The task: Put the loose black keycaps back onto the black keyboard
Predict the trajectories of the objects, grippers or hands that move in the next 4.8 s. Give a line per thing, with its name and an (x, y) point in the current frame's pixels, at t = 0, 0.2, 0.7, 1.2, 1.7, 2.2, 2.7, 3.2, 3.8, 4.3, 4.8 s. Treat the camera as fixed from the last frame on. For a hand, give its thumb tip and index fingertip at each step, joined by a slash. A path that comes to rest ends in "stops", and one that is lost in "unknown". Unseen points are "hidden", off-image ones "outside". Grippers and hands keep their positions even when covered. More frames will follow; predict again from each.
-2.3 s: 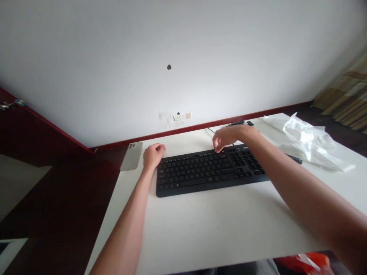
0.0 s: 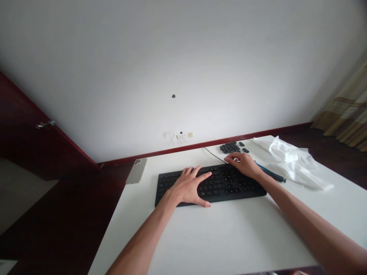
black keyboard: (208, 184) (201, 182) (194, 181) (187, 179) stops
black keycap: hidden hidden hidden hidden (239, 156) (239, 156) (238, 157) (206, 182) (204, 184) stops
left hand: (210, 210)/(212, 174) (201, 205)/(205, 172) (192, 201)/(197, 170) (186, 198)/(193, 170) (186, 194)/(190, 173) unknown
right hand: (226, 158)/(227, 161) (228, 157)/(228, 159) (222, 161)/(220, 160) (236, 155)/(232, 151) (248, 155)/(241, 151) (243, 157)/(237, 154) (240, 158)/(236, 156) (207, 182)/(205, 181) (206, 183)/(204, 186) (206, 184)/(202, 187) (207, 185)/(206, 191)

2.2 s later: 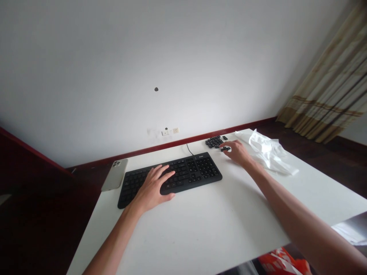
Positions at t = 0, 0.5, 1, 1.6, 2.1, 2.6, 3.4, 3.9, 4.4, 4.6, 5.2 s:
black keycap: (222, 150) (221, 150) (191, 178) (190, 181) (189, 181) (189, 182) hidden hidden hidden hidden hidden
black keycap: hidden hidden hidden hidden hidden hidden hidden (225, 149) (225, 149) (223, 148) (215, 155)
right hand: (225, 150)/(220, 147) (223, 151)/(219, 150) (192, 178)/(191, 177) (192, 180)/(189, 183) (191, 180)/(188, 184) (193, 182)/(192, 188) (216, 149)/(212, 145) (228, 148)/(222, 142) (231, 147)/(223, 144) (229, 148)/(221, 145) (218, 156)/(212, 154)

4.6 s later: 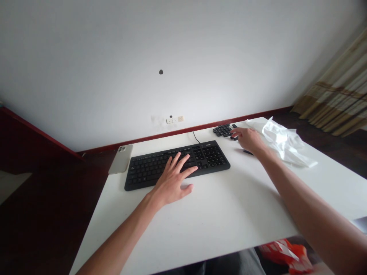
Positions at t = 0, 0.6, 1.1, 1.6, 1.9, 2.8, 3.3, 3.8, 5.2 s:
black keycap: (232, 137) (224, 143) (213, 144) (199, 163) (200, 164) (199, 165) hidden hidden hidden
black keycap: hidden hidden hidden (235, 140) (235, 140) (235, 140) (235, 140) hidden (204, 159)
left hand: (190, 185)/(198, 169) (191, 185)/(198, 168) (191, 185)/(198, 169) (192, 185)/(198, 168) (192, 185)/(198, 168) (192, 185)/(198, 168) (192, 185)/(198, 169) (192, 183)/(199, 166) (201, 175)/(195, 157)
right hand: (240, 136)/(230, 133) (227, 144)/(220, 143) (218, 145)/(213, 145) (204, 163)/(200, 164) (206, 163)/(201, 165) (203, 163)/(199, 166) (202, 165)/(203, 170) (224, 143)/(215, 141) (209, 161)/(202, 159)

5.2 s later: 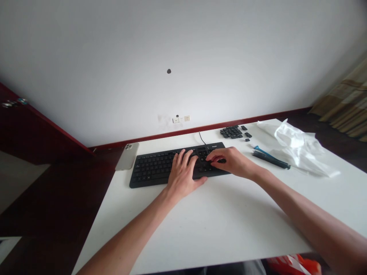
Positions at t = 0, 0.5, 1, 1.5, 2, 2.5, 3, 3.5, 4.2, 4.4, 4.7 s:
black keycap: (209, 162) (205, 168) (203, 170) (203, 170) hidden hidden hidden hidden hidden hidden hidden
right hand: (215, 163)/(208, 161) (210, 168)/(207, 169) (209, 170)/(205, 170) (209, 169)/(205, 174) (209, 173)/(209, 178) (210, 176)/(208, 179) (206, 179)/(199, 176) (207, 178)/(203, 178) (253, 130)/(247, 128) (251, 135)/(247, 134) (253, 138)/(247, 136)

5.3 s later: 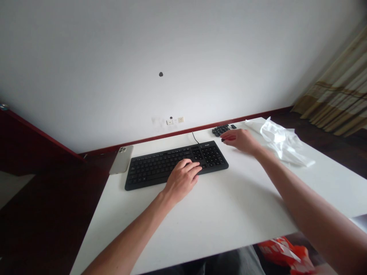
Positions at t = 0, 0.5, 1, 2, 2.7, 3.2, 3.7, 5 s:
black keycap: (222, 140) (203, 164) (203, 166) (203, 165) hidden hidden hidden hidden
left hand: (197, 174)/(203, 168) (198, 174)/(204, 169) (196, 175)/(202, 168) (199, 176)/(205, 164) (203, 180)/(208, 164) stops
right hand: (226, 142)/(221, 139) (209, 165)/(204, 165) (208, 165)/(204, 167) (208, 164)/(205, 168) (220, 142)/(221, 129) (216, 138)/(217, 131) (218, 139)/(217, 136) (217, 141)/(215, 139)

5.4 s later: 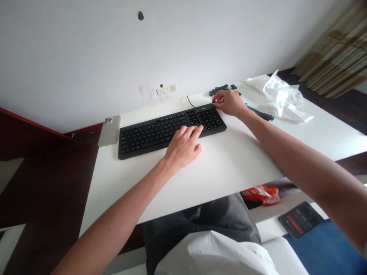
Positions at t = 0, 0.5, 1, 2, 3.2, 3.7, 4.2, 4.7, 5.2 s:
black keycap: (214, 102) (209, 101) (193, 115) hidden hidden hidden hidden hidden hidden
left hand: (199, 144)/(202, 130) (198, 141)/(202, 131) (198, 140)/(201, 133) (193, 122)/(193, 118) (190, 120)/(194, 117) (190, 122)/(192, 119) (192, 123)/(192, 120) (194, 123)/(194, 122) (196, 132)/(197, 124)
right hand: (214, 104)/(213, 102) (209, 98)/(210, 97) (193, 114)/(193, 115) (211, 96)/(210, 101) (210, 99)/(209, 104) stops

